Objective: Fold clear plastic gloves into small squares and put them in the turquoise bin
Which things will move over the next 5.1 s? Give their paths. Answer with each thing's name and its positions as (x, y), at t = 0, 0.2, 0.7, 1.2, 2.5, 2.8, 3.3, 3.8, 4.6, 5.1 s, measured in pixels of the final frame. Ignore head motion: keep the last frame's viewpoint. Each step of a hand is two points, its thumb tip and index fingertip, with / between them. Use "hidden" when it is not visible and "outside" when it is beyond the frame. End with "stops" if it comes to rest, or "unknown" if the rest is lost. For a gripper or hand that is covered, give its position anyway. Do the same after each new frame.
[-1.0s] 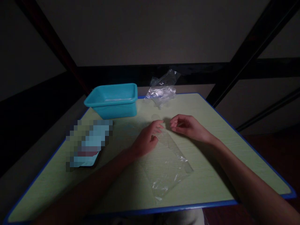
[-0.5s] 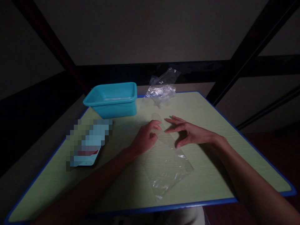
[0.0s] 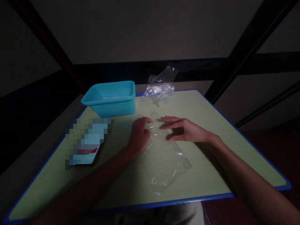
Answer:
clear plastic glove: (162, 153) (163, 153) (165, 151) (167, 145) stops
left hand: (144, 132)/(152, 125) (143, 130)/(150, 124) (136, 121)/(139, 121) (136, 132)/(136, 127) (149, 131)/(153, 125) (159, 149)/(158, 127) (158, 149)/(156, 125) (167, 151)/(164, 128) stops
right hand: (169, 143)/(160, 130) (168, 150)/(155, 132) (174, 155)/(158, 131) (177, 149)/(163, 128) (172, 128)/(166, 121) (172, 126)/(167, 121) (173, 126)/(167, 122) (178, 123)/(168, 122) (170, 147)/(163, 127) (188, 166)/(176, 138)

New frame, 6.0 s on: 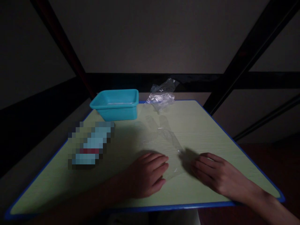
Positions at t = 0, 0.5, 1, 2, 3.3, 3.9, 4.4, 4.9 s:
left hand: (164, 179)/(169, 169) (163, 177)/(167, 169) (155, 125)/(158, 126) (175, 162)/(180, 144) (182, 179)/(187, 158) (172, 186)/(179, 149) (152, 175)/(159, 153) (151, 163)/(159, 157)
right hand: (195, 170)/(192, 174) (177, 154)/(170, 135) (177, 153)/(170, 137) (198, 142)/(192, 142) (191, 164)/(186, 165) (192, 164)/(187, 165) (190, 163)/(191, 172) (182, 172)/(174, 158)

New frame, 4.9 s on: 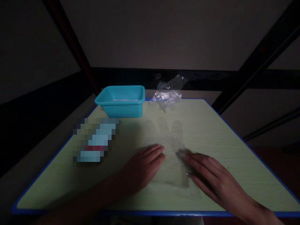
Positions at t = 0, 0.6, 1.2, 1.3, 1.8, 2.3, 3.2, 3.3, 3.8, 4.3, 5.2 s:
clear plastic glove: (170, 156) (167, 158) (168, 159) (168, 159) (168, 159) (167, 158) (167, 137) (166, 136) (164, 133) stops
left hand: (158, 164)/(166, 158) (150, 158)/(153, 151) (146, 154)/(151, 144) (145, 154)/(150, 142) (148, 155)/(150, 152) (149, 155)/(149, 157) (149, 144)/(147, 148) (149, 143)/(147, 147) (149, 140)/(150, 134) (146, 145)/(148, 134) (144, 143)/(148, 130)
right hand: (192, 176)/(183, 160) (187, 166)/(177, 158) (188, 168)/(177, 158) (189, 168)/(177, 158) (188, 167)/(177, 159) (188, 165)/(178, 161) (177, 139)/(185, 147) (177, 139)/(184, 145) (177, 137)/(178, 128) (181, 144)/(179, 130) (180, 141)/(177, 131)

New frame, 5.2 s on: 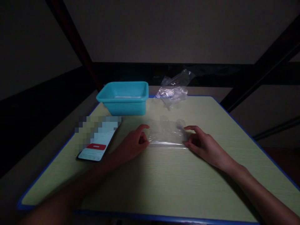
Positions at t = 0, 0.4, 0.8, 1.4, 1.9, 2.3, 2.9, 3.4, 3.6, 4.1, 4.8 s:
left hand: (147, 143)/(151, 129) (147, 144)/(151, 129) (146, 140)/(150, 130) (152, 143)/(158, 137) (145, 145)/(156, 136) (147, 144)/(155, 135) (149, 153)/(154, 134) (176, 145)/(175, 129) (176, 147)/(176, 131) (175, 148)/(175, 131) (170, 140)/(170, 127)
right hand: (185, 142)/(183, 131) (185, 142)/(182, 132) (185, 139)/(183, 132) (182, 143)/(175, 132) (182, 145)/(175, 132) (183, 143)/(175, 132) (184, 142)/(178, 131) (189, 130)/(180, 122) (189, 130)/(180, 123) (189, 130)/(180, 122) (177, 134)/(170, 123)

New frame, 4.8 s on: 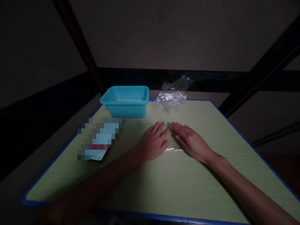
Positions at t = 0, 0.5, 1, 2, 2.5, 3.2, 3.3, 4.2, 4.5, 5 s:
left hand: (169, 142)/(169, 130) (170, 145)/(169, 130) (172, 151)/(169, 130) (167, 150)/(161, 129) (165, 143)/(160, 125) (152, 127)/(154, 126) (152, 127)/(154, 126) (153, 127)/(154, 128) (151, 124)/(153, 127) (146, 120)/(148, 126)
right hand: (176, 136)/(169, 126) (172, 144)/(168, 129) (171, 149)/(168, 129) (173, 150)/(172, 129) (180, 143)/(177, 126) (181, 137)/(181, 125) (181, 137)/(181, 124) (183, 137)/(177, 131) (175, 147)/(173, 147) (145, 155)/(149, 160)

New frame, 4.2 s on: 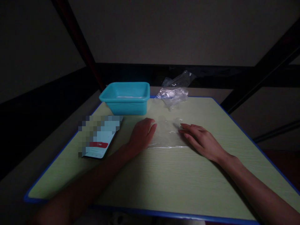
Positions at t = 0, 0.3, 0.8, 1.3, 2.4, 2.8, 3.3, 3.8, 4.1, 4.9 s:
clear plastic glove: (168, 133) (167, 133) (167, 132) (168, 133) (175, 147) (176, 149) (176, 149) (176, 149) (175, 148) (173, 148)
left hand: (154, 124)/(156, 126) (152, 122)/(154, 124) (147, 118)/(150, 124) (147, 119)/(150, 124) (169, 158)/(171, 159) (175, 173)/(174, 159) (172, 157)/(173, 158) (169, 170)/(177, 152) (158, 151)/(165, 146) (159, 154)/(164, 149)
right hand: (185, 135)/(179, 128) (177, 145)/(175, 144) (147, 152)/(150, 158) (149, 157)/(153, 161) (198, 192)/(186, 186) (203, 182)/(193, 181) (194, 165)/(182, 153) (194, 161)/(186, 158) (194, 160)/(185, 158) (192, 157)/(183, 156)

